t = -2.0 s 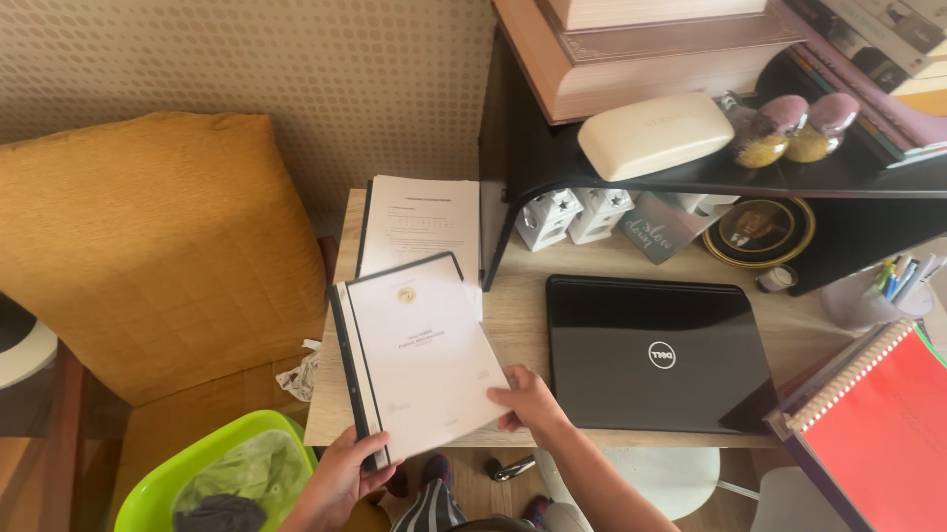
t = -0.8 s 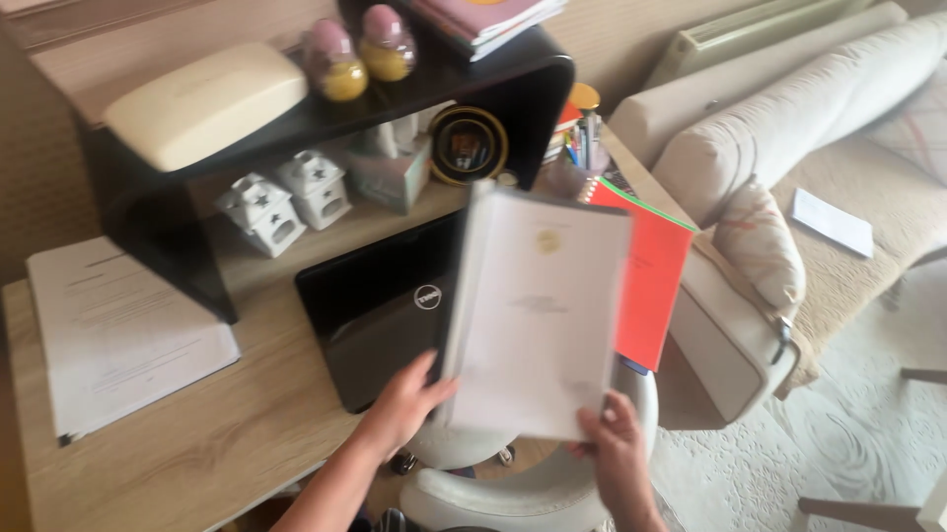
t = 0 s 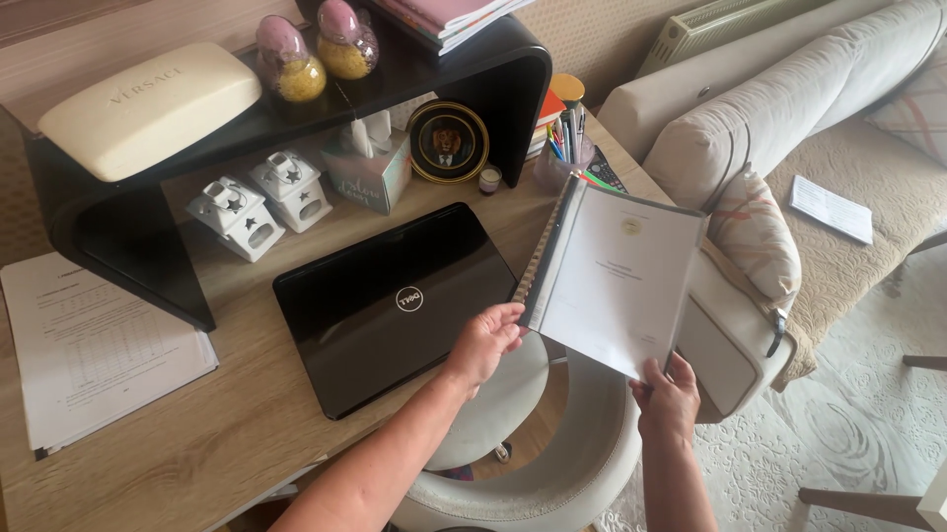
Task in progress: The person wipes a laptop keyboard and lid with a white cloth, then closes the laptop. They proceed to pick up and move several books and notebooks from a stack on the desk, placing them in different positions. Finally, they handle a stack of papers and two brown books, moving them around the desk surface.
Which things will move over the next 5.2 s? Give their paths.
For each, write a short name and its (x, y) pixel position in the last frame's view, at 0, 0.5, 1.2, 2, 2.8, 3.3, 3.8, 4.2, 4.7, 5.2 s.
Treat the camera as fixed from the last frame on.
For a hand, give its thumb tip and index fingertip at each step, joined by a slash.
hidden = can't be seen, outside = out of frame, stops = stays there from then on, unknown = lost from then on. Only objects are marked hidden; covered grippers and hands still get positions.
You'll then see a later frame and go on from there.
printed handout with faint grid tables: (101, 347) (101, 347) (101, 347) (95, 335) (103, 370) (139, 447) (238, 455) (377, 381) (578, 305) (612, 269)
left hand: (514, 329)/(524, 308) (488, 355)/(492, 331) (131, 452)/(119, 444) (42, 417)/(5, 416) (25, 478)/(27, 466) outside outside/(174, 523) (284, 439)/(295, 424) (490, 368)/(495, 337) (528, 362)/(528, 341)
right hand: (649, 360)/(669, 355) (649, 341)/(664, 337) (370, 389)/(364, 365) (190, 409)/(199, 369) (208, 405)/(229, 369) (208, 437)/(215, 414) (324, 456)/(316, 438) (450, 450)/(450, 414) (618, 407)/(633, 383) (653, 348)/(668, 336)

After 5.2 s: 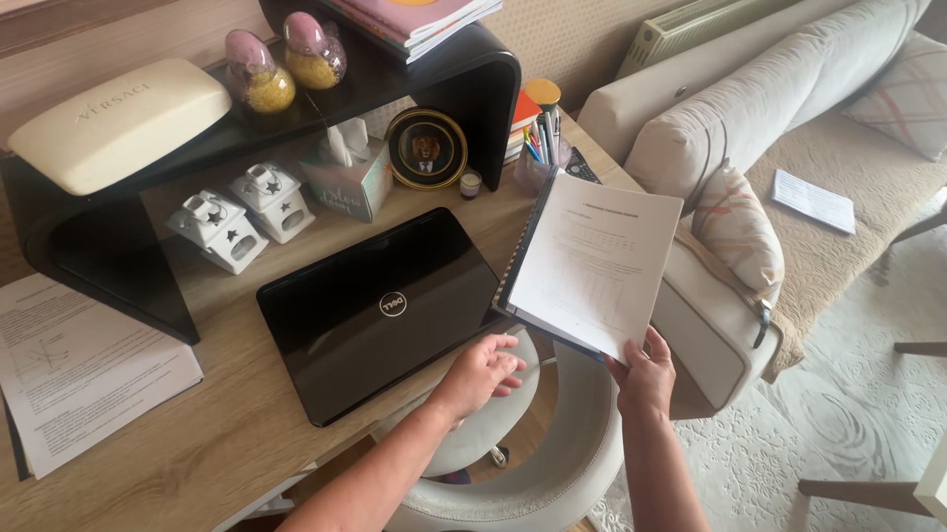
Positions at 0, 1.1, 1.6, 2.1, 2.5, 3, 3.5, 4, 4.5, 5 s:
sheaf of printed pages with a diagram: (92, 369) (92, 369) (78, 359) (53, 362) (64, 356) (23, 436) (106, 500) (141, 484) (103, 509) (218, 375)
left hand: (511, 359)/(511, 339) (79, 470)/(67, 461) (54, 445)/(30, 447) (6, 444)/outside (14, 428)/(12, 424) outside outside outside outside (115, 463)/(153, 417)
right hand: (636, 341)/(650, 329) (322, 403)/(319, 377) (189, 425)/(198, 383) (181, 423)/(184, 388) (178, 431)/(180, 395) (132, 441)/(161, 409) (190, 465)/(195, 452) (238, 443)/(246, 427) (192, 475)/(231, 431) (282, 380)/(288, 339)

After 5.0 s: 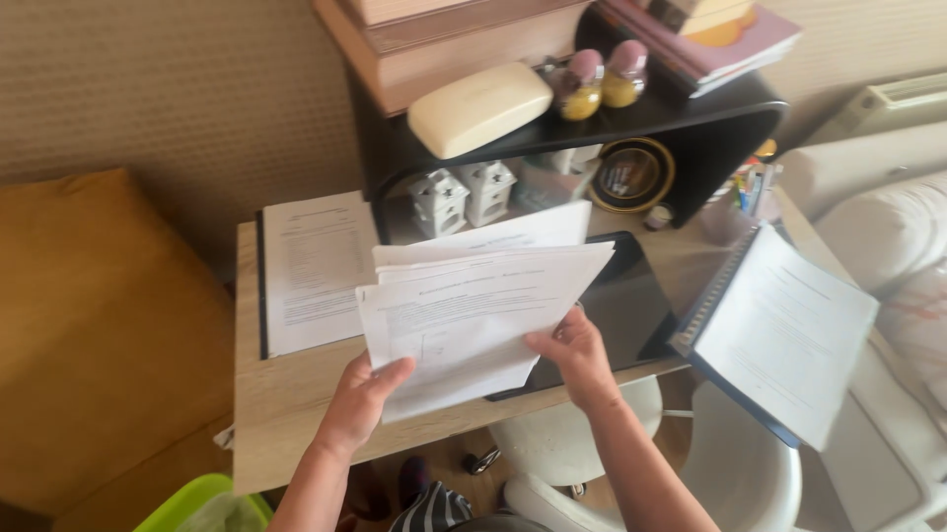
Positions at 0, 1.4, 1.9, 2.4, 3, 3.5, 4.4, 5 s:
sheaf of printed pages with a diagram: (473, 318) (551, 300) (622, 296) (766, 319) (759, 324) (780, 334) stops
left hand: (412, 361)/(424, 336) (529, 313)/(523, 299) (620, 312)/(615, 292) (703, 365)/(708, 349) (455, 346)/(451, 334) (302, 335)/(279, 340) (283, 300)/(262, 301) (262, 328)/(256, 316)
right hand: (527, 339)/(532, 306) (606, 346)/(607, 329) (714, 407)/(709, 392) (827, 430)/(839, 421) (832, 418)/(841, 409) (768, 403)/(772, 387) (390, 343)/(401, 315) (400, 312)/(405, 308)

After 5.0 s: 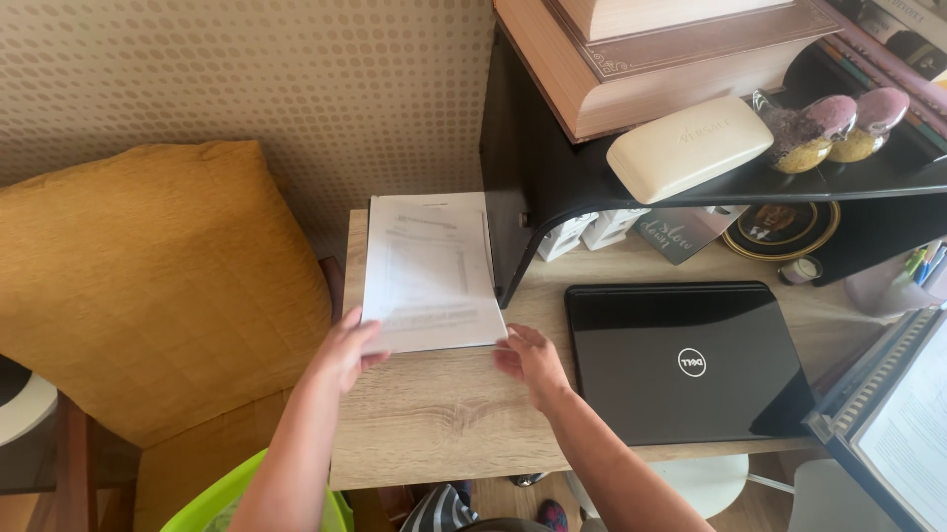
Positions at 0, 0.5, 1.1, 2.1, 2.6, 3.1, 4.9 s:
thick stack of printed pages with a table: (432, 273) (435, 365) (512, 452) (563, 399) (631, 411) (637, 425) (888, 397)
left hand: (373, 326)/(363, 309) (391, 437)/(399, 405) (457, 425)/(470, 404) (509, 406)/(541, 382) (640, 399)/(649, 409) (658, 436)/(662, 418) (870, 449)/(870, 438)
right hand: (509, 332)/(508, 326) (498, 367)/(487, 352) (576, 417)/(568, 399) (716, 412)/(737, 377) (757, 447)/(763, 426) (835, 465)/(838, 453) unknown

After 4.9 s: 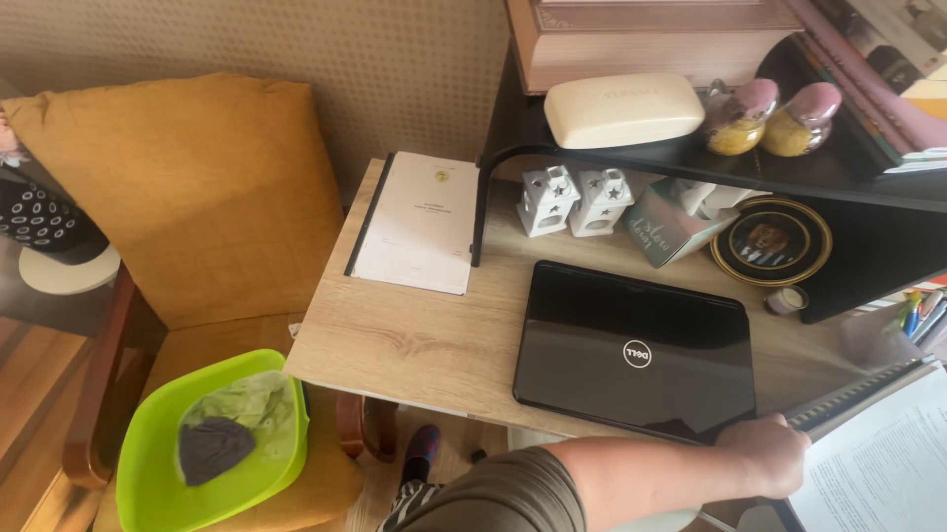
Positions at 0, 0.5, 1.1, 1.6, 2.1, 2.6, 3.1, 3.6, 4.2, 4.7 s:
stapled white report with gold emblem: (419, 222) (419, 222) (413, 208) (405, 197) (394, 249) (419, 326) (535, 349) (735, 388) (897, 474) (875, 457)
left hand: (782, 468)/(794, 464) (495, 354)/(504, 353) (385, 257)/(364, 244) (357, 225)/(353, 216) (336, 293)/(337, 282) (351, 383)/(375, 360) (441, 382)/(462, 369) (628, 377)/(644, 374) (800, 433)/(810, 415) (758, 422)/(774, 412)

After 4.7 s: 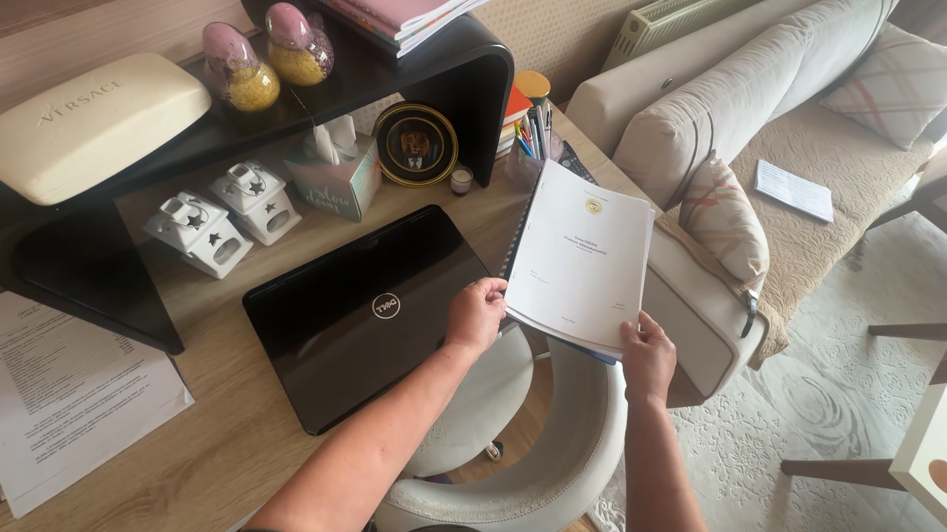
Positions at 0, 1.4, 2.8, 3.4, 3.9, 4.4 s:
thin set of printed sheets with a table: (77, 396) (55, 396) (74, 512) (246, 422) (415, 324) (596, 258)
left hand: (501, 303)/(506, 287) (38, 481)/(6, 490) outside (186, 489)/(203, 442) (354, 363)/(355, 338) (480, 348)/(479, 319)
right hand: (628, 324)/(640, 315) (182, 468)/(189, 418) (181, 461)/(181, 442) (360, 418)/(355, 392) (491, 374)/(489, 352) (639, 315)/(649, 308)

